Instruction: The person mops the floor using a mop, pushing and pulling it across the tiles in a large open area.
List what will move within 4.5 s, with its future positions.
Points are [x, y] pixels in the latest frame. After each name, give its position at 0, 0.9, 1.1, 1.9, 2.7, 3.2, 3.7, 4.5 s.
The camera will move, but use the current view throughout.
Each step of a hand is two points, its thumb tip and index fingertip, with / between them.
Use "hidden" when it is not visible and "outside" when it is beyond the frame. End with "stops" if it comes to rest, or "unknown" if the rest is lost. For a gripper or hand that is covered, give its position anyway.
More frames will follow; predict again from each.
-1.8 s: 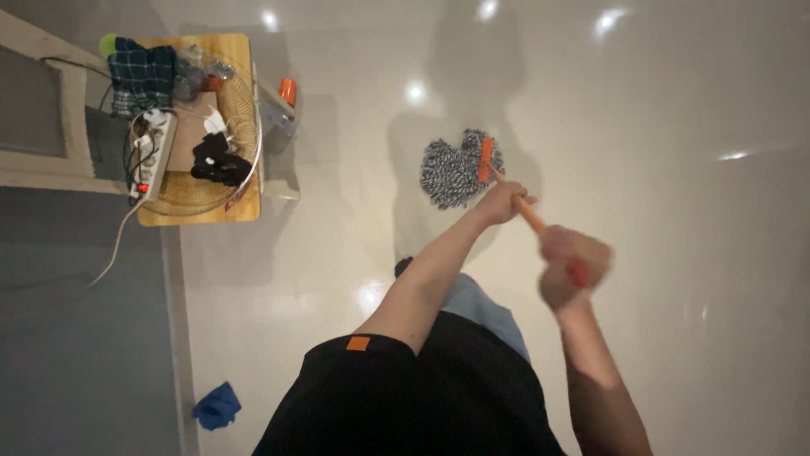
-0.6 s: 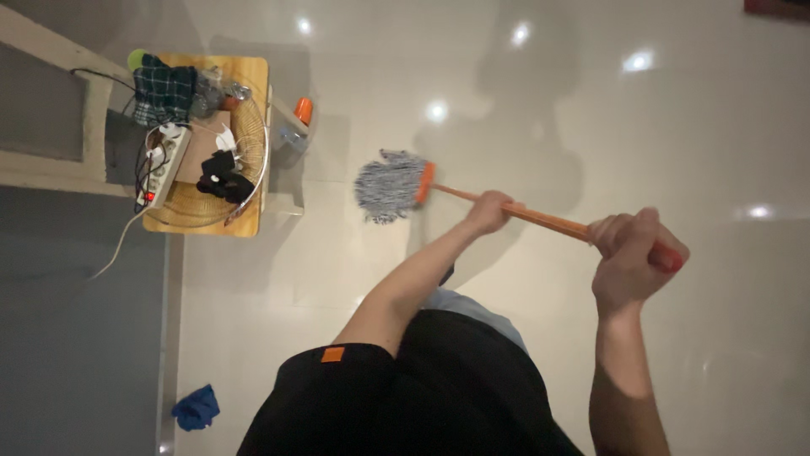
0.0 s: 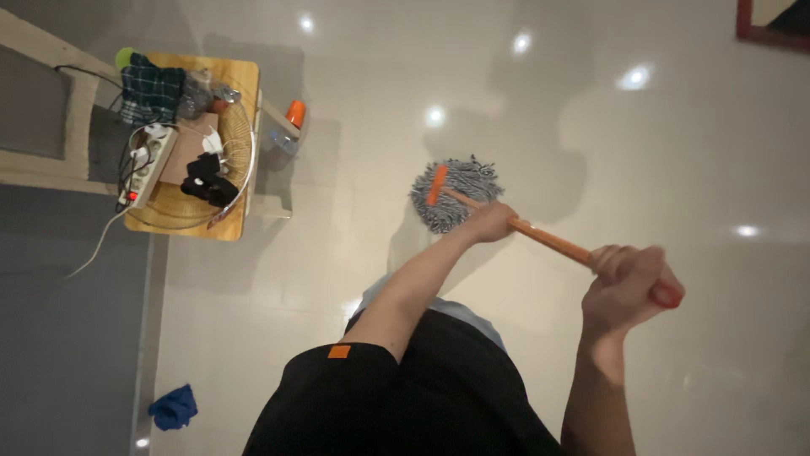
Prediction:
string mop with orange handle: [519, 225] [480, 172] [508, 181] [424, 153] [480, 141] [512, 120] [445, 94] [521, 88]
left hand: [518, 224]/[511, 230] [491, 175]/[479, 185] [516, 189]/[505, 196] [428, 164]/[425, 165] [504, 159]/[487, 167] [520, 140]/[502, 154] [451, 111]/[438, 121] [529, 126]/[517, 130]
right hand: [645, 247]/[624, 289] [619, 134]/[591, 183] [578, 148]/[557, 191] [538, 119]/[519, 151] [508, 105]/[495, 142] [648, 74]/[619, 119] [553, 55]/[535, 92] [561, 13]/[548, 54]

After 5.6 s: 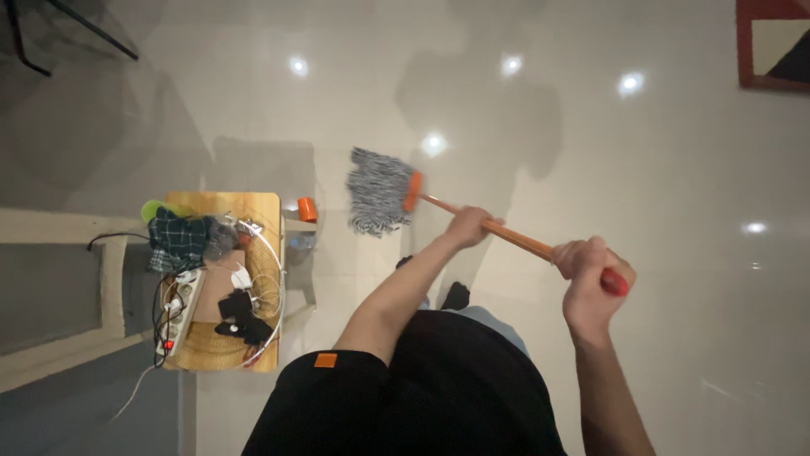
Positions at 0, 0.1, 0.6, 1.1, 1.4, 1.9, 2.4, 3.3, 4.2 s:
string mop with orange handle: [494, 228] [507, 233] [501, 223] [426, 187] [445, 168] [541, 156] [532, 124] [505, 90] [451, 68]
left hand: [502, 221]/[487, 233] [518, 227]/[503, 237] [517, 226]/[500, 232] [424, 196]/[419, 196] [443, 179]/[450, 176] [544, 174]/[539, 174] [522, 147]/[512, 154] [509, 115]/[500, 129] [449, 102]/[445, 107]
right hand: [603, 240]/[582, 279] [589, 243]/[576, 283] [538, 238]/[529, 264] [535, 192]/[516, 223] [555, 153]/[539, 189] [585, 121]/[577, 155] [665, 66]/[646, 112] [637, 1]/[616, 55] outside/[559, 14]

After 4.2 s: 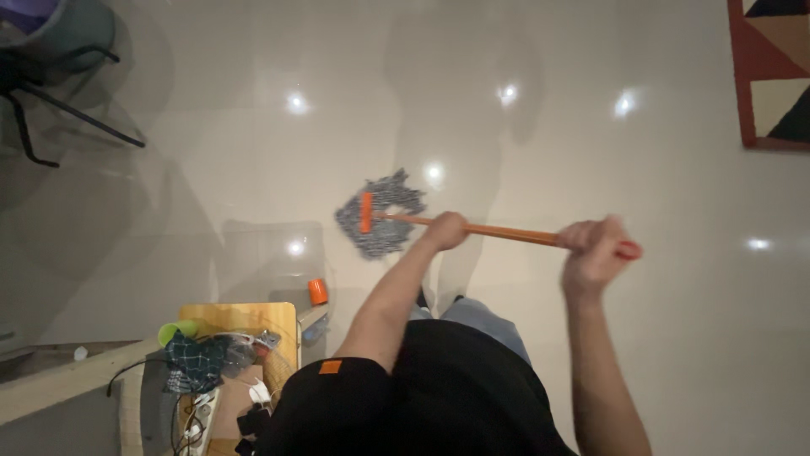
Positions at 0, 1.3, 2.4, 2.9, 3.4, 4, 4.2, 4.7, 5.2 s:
string mop with orange handle: [473, 229] [549, 171] [494, 119] [521, 105] [443, 101] [354, 115] [402, 84] [481, 42] [431, 40]
left hand: [467, 231]/[462, 233] [550, 176]/[532, 193] [498, 134]/[487, 150] [538, 125]/[526, 137] [447, 124]/[442, 135] [366, 124]/[358, 138] [420, 100]/[410, 114] [501, 77]/[489, 89] [437, 72]/[429, 85]
right hand: [615, 219]/[593, 246] [641, 155]/[624, 188] [626, 45]/[606, 88] [555, 59]/[548, 94] [573, 13]/[558, 50] [432, 48]/[422, 82] outside/[482, 27] outside outside

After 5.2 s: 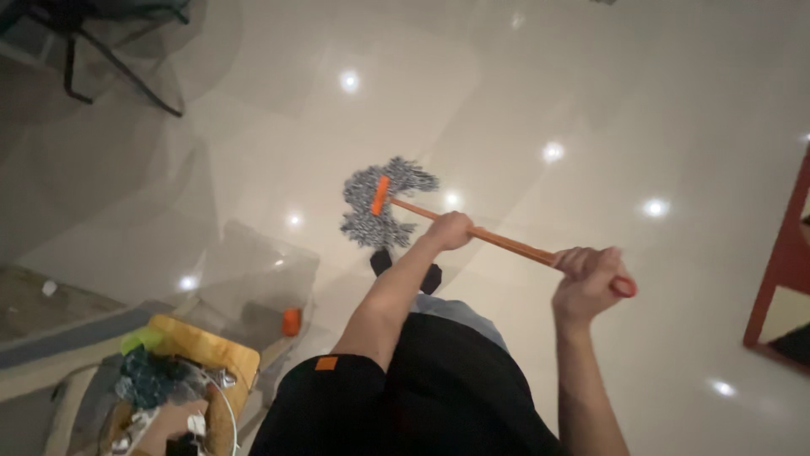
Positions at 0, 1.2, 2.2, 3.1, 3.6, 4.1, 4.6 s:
string mop with orange handle: [480, 233] [468, 193] [323, 140] [419, 130] [402, 86] [364, 74] [428, 71]
left hand: [478, 230]/[466, 234] [494, 201]/[474, 211] [343, 145]/[332, 151] [458, 150]/[438, 164] [420, 106]/[410, 116] [381, 88]/[368, 101] [464, 104]/[444, 125]
right hand: [617, 248]/[590, 280] [489, 174]/[486, 213] [362, 144]/[356, 169] [406, 78]/[409, 120] [468, 44]/[464, 85] [408, 51]/[410, 81] outside/[435, 20]

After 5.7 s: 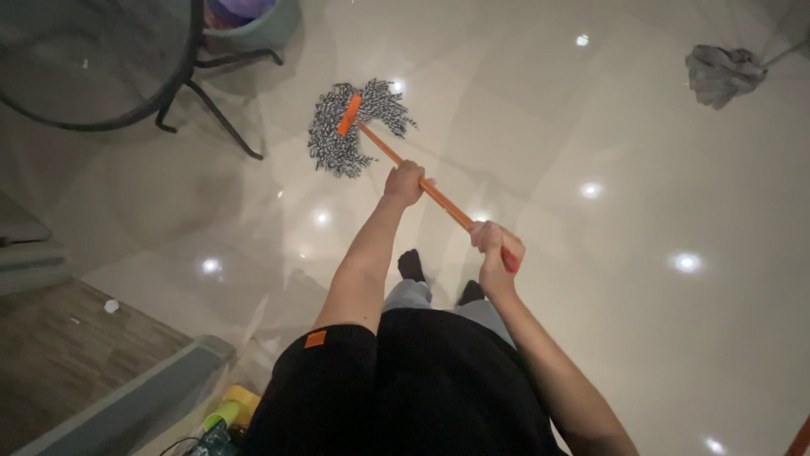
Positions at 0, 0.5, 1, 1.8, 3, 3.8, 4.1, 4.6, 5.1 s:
string mop with orange handle: [427, 187] [504, 233] [556, 241] [482, 166] [444, 116] [426, 73] [448, 53] [372, 40] [311, 25]
left hand: [433, 181]/[421, 182] [517, 232]/[496, 240] [565, 249]/[539, 250] [475, 164]/[467, 166] [462, 133]/[442, 145] [459, 95]/[453, 105] [486, 79]/[471, 97] [386, 66]/[381, 70] [329, 42]/[322, 59]
right hand: [498, 223]/[486, 249] [604, 266]/[579, 306] [637, 290]/[615, 313] [580, 196]/[556, 217] [537, 103]/[524, 144] [477, 0]/[473, 61] outside/[472, 29] outside/[455, 5] outside

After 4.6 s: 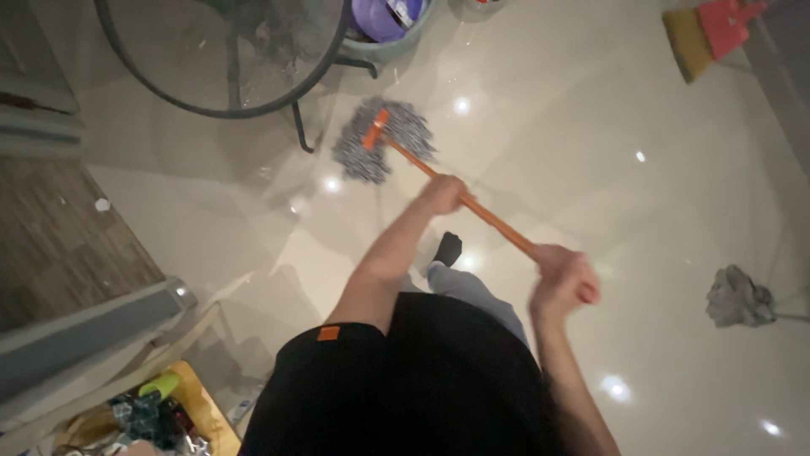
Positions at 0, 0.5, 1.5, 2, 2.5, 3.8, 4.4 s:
string mop with orange handle: [470, 201] [425, 158] [495, 190] [349, 195] [393, 173] [513, 141] [558, 90]
left hand: [467, 199]/[461, 197] [430, 147]/[415, 153] [507, 187]/[494, 198] [363, 192]/[357, 199] [413, 164]/[407, 175] [504, 148]/[491, 162] [544, 100]/[531, 114]
right hand: [580, 252]/[558, 273] [498, 183]/[484, 207] [638, 185]/[625, 224] [418, 159]/[420, 193] [482, 118]/[478, 169] [670, 76]/[655, 118] [742, 18]/[711, 75]

